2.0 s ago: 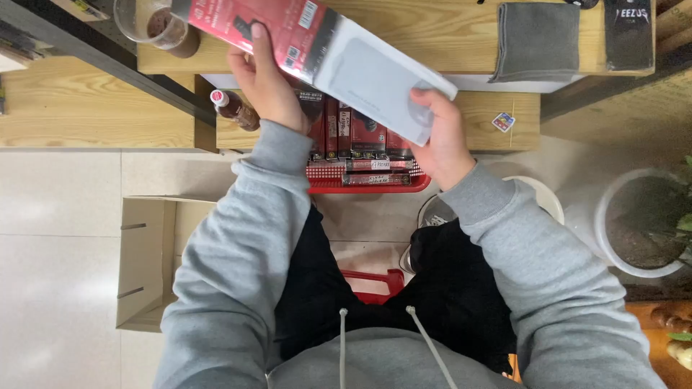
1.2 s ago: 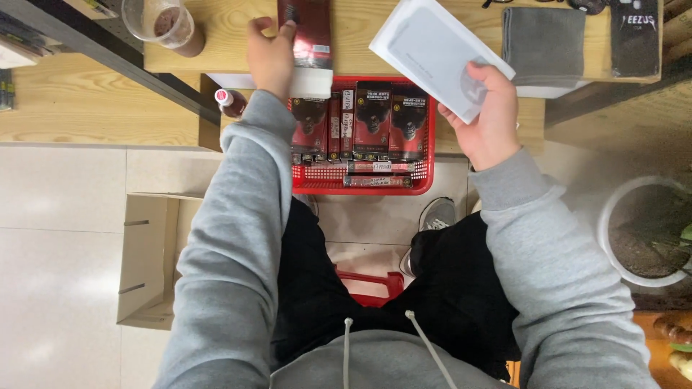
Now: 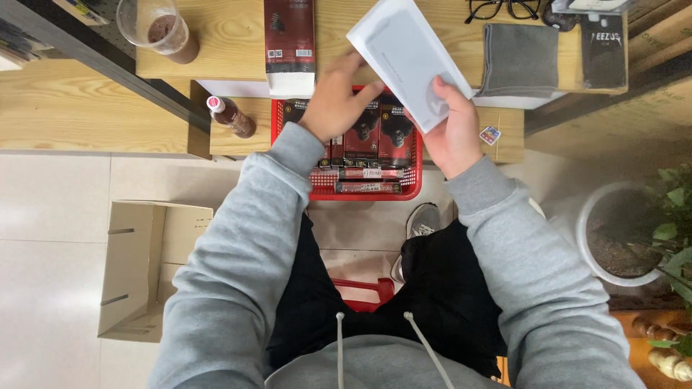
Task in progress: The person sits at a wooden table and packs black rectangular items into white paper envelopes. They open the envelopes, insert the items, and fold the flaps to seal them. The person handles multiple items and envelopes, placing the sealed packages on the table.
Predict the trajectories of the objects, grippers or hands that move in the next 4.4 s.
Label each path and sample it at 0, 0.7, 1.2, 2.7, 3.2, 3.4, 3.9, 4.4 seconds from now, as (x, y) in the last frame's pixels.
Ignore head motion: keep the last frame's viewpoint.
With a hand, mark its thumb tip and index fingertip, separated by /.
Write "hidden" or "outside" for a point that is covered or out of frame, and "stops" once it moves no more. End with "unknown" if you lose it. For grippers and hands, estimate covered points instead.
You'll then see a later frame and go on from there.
stack of white paper envelopes: (410, 62) (400, 25) (394, 27) (395, 35) (385, 65) (388, 55) (387, 47) (387, 46)
left hand: (382, 82)/(379, 57) (383, 41)/(382, 16) (378, 39)/(376, 8) (378, 71)/(375, 27) (368, 65)/(365, 77) (381, 80)/(367, 62) (370, 42)/(377, 47) (378, 55)/(368, 49)
right hand: (434, 79)/(430, 71) (393, 57)/(409, 28) (399, 57)/(413, 23) (400, 63)/(404, 43) (400, 73)/(395, 73) (402, 63)/(396, 67) (401, 65)/(413, 43) (400, 74)/(414, 39)

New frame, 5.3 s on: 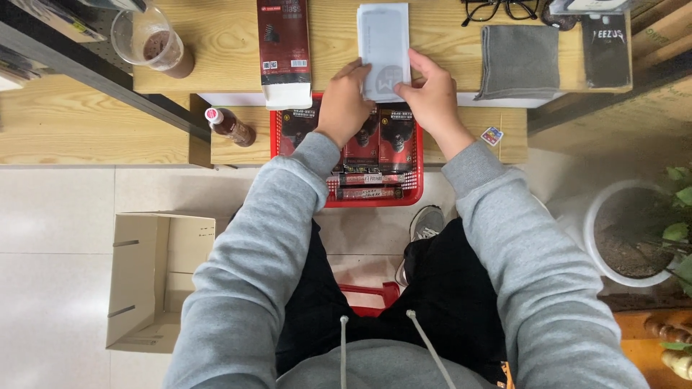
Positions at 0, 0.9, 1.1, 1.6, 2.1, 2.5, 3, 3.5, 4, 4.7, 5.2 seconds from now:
stack of white paper envelopes: (384, 51) (385, 50) (386, 51) (370, 42) (381, 55) stops
single white paper envelope: hidden hidden hidden (406, 49) (405, 51) (406, 51) (407, 48) (407, 51) (398, 55) (383, 77) (359, 148)
left hand: (367, 105)/(369, 63) (377, 103)/(368, 63) (376, 103)/(367, 62) (387, 90)/(375, 53) outside outside outside outside outside (337, 101)/(330, 84) (310, 98)/(390, 110)
right hand: (395, 88)/(411, 49) (394, 82)/(409, 76) (399, 83)/(409, 80) (433, 73)/(432, 76) (433, 71)/(431, 76) (434, 69)/(433, 75) (435, 69)/(434, 70) (430, 74)/(434, 71) (421, 83)/(425, 74) (402, 133)/(404, 111) (357, 202)/(361, 213)

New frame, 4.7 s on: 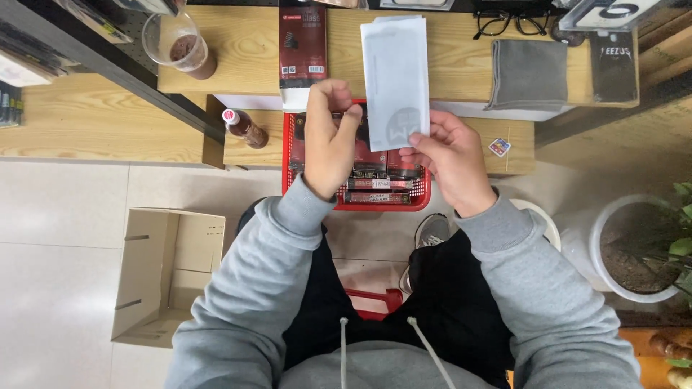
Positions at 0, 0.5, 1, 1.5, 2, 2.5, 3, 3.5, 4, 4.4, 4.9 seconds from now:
single white paper envelope: (396, 84) (371, 150) (380, 148) (373, 163) (411, 222) (412, 225) (417, 232) (392, 241) (368, 221) (353, 208) (355, 199)
black glass screen protector: hidden hidden (384, 85) (379, 91) (433, 154) (441, 145) (500, 120) (425, 171) (404, 196) (385, 174) (389, 170)
left hand: (351, 106)/(345, 89) (328, 100)/(403, 114) (351, 109)/(415, 126) (354, 120)/(406, 133) (422, 192)/(446, 193) (422, 203)/(447, 193) (415, 211)/(465, 202) (391, 165)/(450, 176) (386, 153)/(430, 164) (361, 134)/(416, 137) (364, 135)/(411, 141)
right hand: (412, 138)/(415, 117) (367, 203)/(370, 214) (373, 185)/(369, 177) (422, 143)/(406, 124) (473, 156)/(418, 111) (496, 136)/(427, 100) (585, 75)/(519, 55) (488, 111)/(428, 99) (464, 131)/(419, 102) (424, 168)/(410, 112) (414, 178)/(401, 120)

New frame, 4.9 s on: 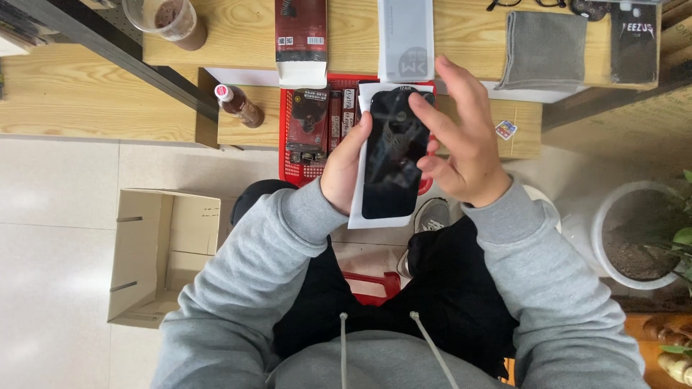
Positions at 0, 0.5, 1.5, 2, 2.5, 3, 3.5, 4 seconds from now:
single white paper envelope: (359, 184) (325, 152) (333, 166) (344, 179) (314, 148) (340, 168) (350, 183) (333, 159)
black glass screen protector: (396, 153) (356, 127) (367, 139) (378, 155) (344, 126) (374, 151) (387, 163) (366, 140)
left hand: (369, 114)/(421, 122) (316, 80)/(394, 94) (337, 99)/(377, 102) (355, 108)/(398, 98) (302, 78)/(370, 77) (348, 102)/(395, 102) (368, 116)/(415, 130) (329, 96)/(394, 102)
right hand: (424, 163)/(412, 99) (373, 223)/(346, 168) (386, 193)/(391, 128) (386, 190)/(377, 124) (353, 253)/(319, 208) (381, 217)/(347, 168) (429, 171)/(422, 95) (363, 235)/(330, 190)

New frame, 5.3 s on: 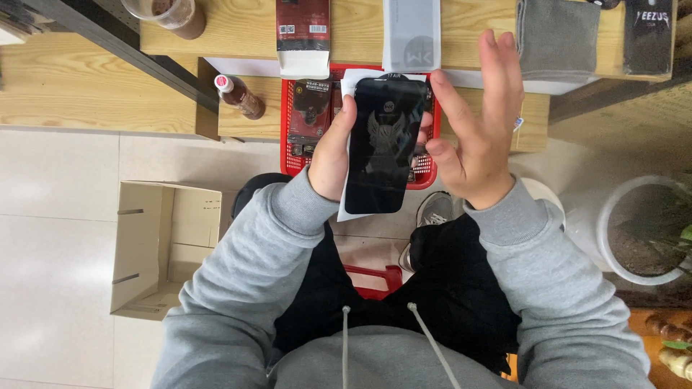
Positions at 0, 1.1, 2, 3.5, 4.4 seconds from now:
single white paper envelope: (347, 168) (312, 150) (320, 156) (328, 140) (386, 149)
black glass screen protector: (385, 145) (336, 109) (331, 105) (352, 113) (405, 154)
left hand: (347, 98)/(418, 99) (287, 64)/(367, 63) (274, 66)/(336, 50) (310, 70)/(331, 40) (424, 175)/(419, 95)
right hand: (440, 149)/(433, 75) (399, 186)/(375, 130) (371, 232)/(341, 184) (387, 240)/(353, 188) (439, 154)/(438, 85)

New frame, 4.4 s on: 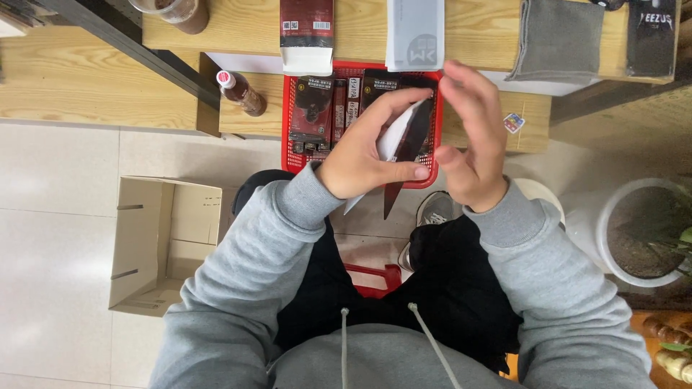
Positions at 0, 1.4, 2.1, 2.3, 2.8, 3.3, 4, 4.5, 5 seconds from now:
single white paper envelope: (389, 146) (356, 105) (356, 107) (353, 107) (342, 96) (348, 97) (355, 104) (358, 105) (361, 105)
black glass screen protector: (409, 151) (447, 130) (448, 132) (449, 132) (455, 132) (456, 133) (437, 128) (428, 121) (430, 116)
left hand: (428, 173)/(423, 93) (362, 93)/(370, 56) (362, 89)/(375, 73) (361, 89)/(366, 66) (359, 81)/(358, 63) (365, 89)/(361, 56) (371, 93)/(368, 60) (374, 95)/(372, 64) (369, 91)/(379, 75)
right hand: (444, 151)/(443, 82) (498, 96)/(417, 85) (499, 100)/(418, 99) (500, 101)/(418, 98) (512, 97)/(421, 106) (513, 96)/(420, 105) (454, 138)/(444, 70) (390, 145)/(439, 75) (394, 134)/(445, 70)

